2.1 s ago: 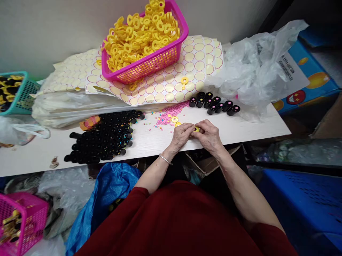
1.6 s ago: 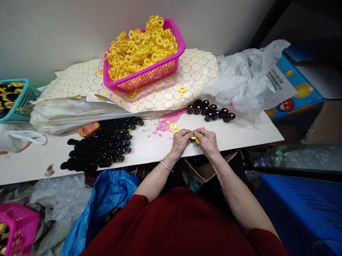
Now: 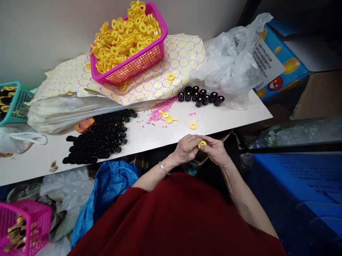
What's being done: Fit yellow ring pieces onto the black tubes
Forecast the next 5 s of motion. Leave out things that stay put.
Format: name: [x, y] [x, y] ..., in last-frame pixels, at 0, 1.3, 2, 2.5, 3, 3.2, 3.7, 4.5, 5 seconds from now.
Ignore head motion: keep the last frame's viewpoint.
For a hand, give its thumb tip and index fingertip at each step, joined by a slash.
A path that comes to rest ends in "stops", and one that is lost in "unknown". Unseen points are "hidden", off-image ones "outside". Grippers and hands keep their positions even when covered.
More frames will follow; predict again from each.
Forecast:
yellow ring piece: [202, 144] [196, 150] hidden hidden hidden hidden hidden hidden hidden
black tube with pink tip: [199, 102] [199, 102] [196, 103] [180, 127] [178, 127] [178, 128] [179, 129] [180, 132] [185, 143]
yellow ring piece: [193, 126] [193, 126] [193, 126] [194, 124] [183, 124] [182, 126] [181, 127] [181, 129] [188, 142]
left hand: [200, 145]/[204, 143] [171, 116]/[174, 116] [175, 121]/[177, 120] [182, 132]/[180, 124] [181, 130]/[181, 125] [180, 130]/[181, 127] [180, 121]/[180, 129] [181, 121]/[180, 130] [191, 150]/[191, 141]
right hand: [200, 146]/[197, 136] [195, 149]/[194, 148] [197, 104]/[197, 101] [185, 124]/[189, 122] [180, 126]/[182, 123] [177, 128]/[178, 126] [177, 127]/[177, 125] [180, 120]/[181, 125] [190, 127]/[188, 136]

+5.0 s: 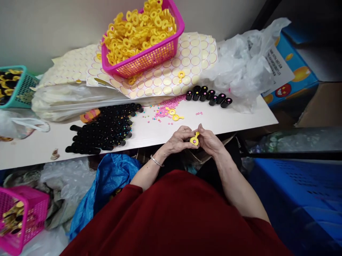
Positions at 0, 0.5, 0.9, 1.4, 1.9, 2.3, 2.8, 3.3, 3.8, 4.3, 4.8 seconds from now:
black tube with pink tip: [192, 142] [193, 145] [193, 148] [194, 152] [200, 145] hidden hidden hidden hidden hidden hidden
yellow ring piece: [194, 141] [197, 151] [197, 150] [199, 153] [201, 149] hidden hidden hidden hidden hidden hidden
black tube with pink tip: [226, 102] [226, 102] [226, 102] [226, 102] [226, 102] [226, 102] [226, 104] [188, 125] [185, 125] [185, 126] [186, 128]
yellow ring piece: [176, 117] [176, 117] [176, 117] [176, 117] [176, 117] [176, 117] [176, 117] [177, 117] [185, 129] [187, 123] [187, 125]
left hand: [198, 148]/[198, 140] [198, 159]/[202, 150] [198, 159]/[202, 151] [200, 161]/[202, 154] [196, 148]/[197, 138] [181, 121]/[182, 122] [176, 120]/[177, 121] [175, 120]/[176, 123] [186, 124]/[183, 128] [182, 120]/[183, 123] [186, 122]/[189, 125]
right hand: [199, 126]/[195, 135] [199, 147]/[192, 143] [195, 154]/[189, 140] [197, 155]/[191, 144] [196, 152]/[195, 142] [201, 150]/[201, 148] [222, 105]/[224, 101] [185, 128]/[184, 123] [185, 132]/[182, 122] [184, 125]/[186, 123] [184, 126]/[185, 123]

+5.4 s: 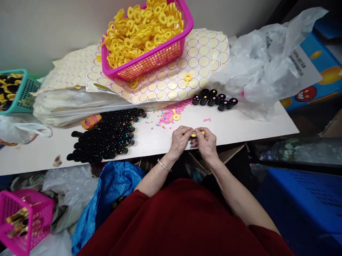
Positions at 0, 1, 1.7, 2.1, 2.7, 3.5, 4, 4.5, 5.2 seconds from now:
black tube with pink tip: [193, 138] hidden hidden [193, 135] hidden hidden [248, 216] [259, 231] [259, 222]
yellow ring piece: [194, 135] [195, 132] [190, 132] [194, 131] [193, 133] [224, 186] [245, 205] [254, 221] [255, 211]
left hand: [193, 130]/[195, 131] [195, 128]/[196, 128] [197, 134]/[197, 131] [197, 134]/[196, 129] [198, 139]/[197, 136] [225, 189]/[229, 183] [251, 219]/[246, 200] [254, 232]/[258, 216] [248, 210]/[253, 207]
right hand: [195, 128]/[195, 131] [195, 126]/[196, 130] [190, 128]/[193, 130] [203, 127]/[201, 129] [187, 137]/[194, 130] [219, 191]/[218, 173] [243, 214]/[236, 192] [267, 237]/[241, 203] [268, 230]/[252, 197]

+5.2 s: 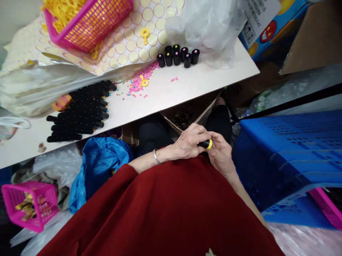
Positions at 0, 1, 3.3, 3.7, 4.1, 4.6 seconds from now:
yellow ring piece: [144, 82] [144, 82] [144, 82] [144, 82] [142, 80] [152, 81]
left hand: [207, 146]/[211, 143] [208, 147]/[209, 134] [110, 90]/[110, 90] [110, 87]/[112, 88] [129, 91]/[130, 92] [148, 74]/[149, 76]
right hand: [213, 150]/[208, 133] [206, 143]/[210, 131] [183, 123]/[184, 125] [158, 81]/[159, 83] [140, 83]/[144, 82] [158, 83]/[159, 86]

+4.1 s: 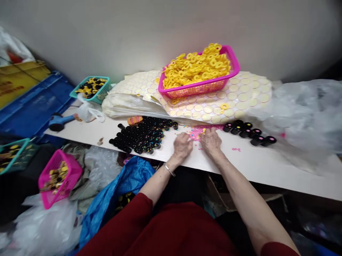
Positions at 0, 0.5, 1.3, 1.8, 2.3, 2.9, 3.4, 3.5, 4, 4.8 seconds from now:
black tube with pink tip: [228, 127] [228, 127] [225, 135] [224, 157] [231, 160] [231, 162] [230, 163] [230, 165] [234, 179] [227, 192]
yellow ring piece: [204, 132] [215, 138] [240, 154] [231, 156] [234, 158] [233, 160] [231, 160] [231, 155] [239, 182] [231, 197]
left hand: [191, 137]/[190, 137] [215, 133]/[214, 134] [226, 139]/[225, 136] [228, 161]/[226, 161] [234, 153]/[231, 159] [237, 153]/[231, 160] [236, 153]/[230, 159] [239, 160]/[233, 161] [242, 195]/[247, 182] [232, 210]/[235, 201]
right hand: [202, 134]/[204, 133] [220, 143]/[218, 145] [237, 156]/[239, 152] [229, 158]/[231, 152] [230, 158]/[235, 151] [237, 154]/[232, 155] [235, 153]/[232, 156] [236, 154]/[234, 157] [247, 171]/[238, 174] [234, 198]/[225, 184]

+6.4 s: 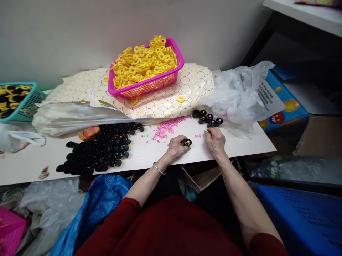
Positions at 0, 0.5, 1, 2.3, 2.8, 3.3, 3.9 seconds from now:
handful of yellow ring pieces: hidden hidden hidden [149, 41] [201, 130] [203, 136] [198, 135]
left hand: [188, 147]/[189, 142] [164, 116]/[166, 113] [155, 74]/[156, 58] [161, 43]/[154, 41] [204, 139]/[206, 133] [201, 139]/[203, 132] [175, 136]/[177, 130]
right hand: [206, 130]/[205, 131] [198, 132]/[198, 134] [197, 131]/[198, 133] [207, 150]/[208, 146] [206, 143]/[213, 135] [207, 143]/[210, 136] [211, 134]/[212, 135]

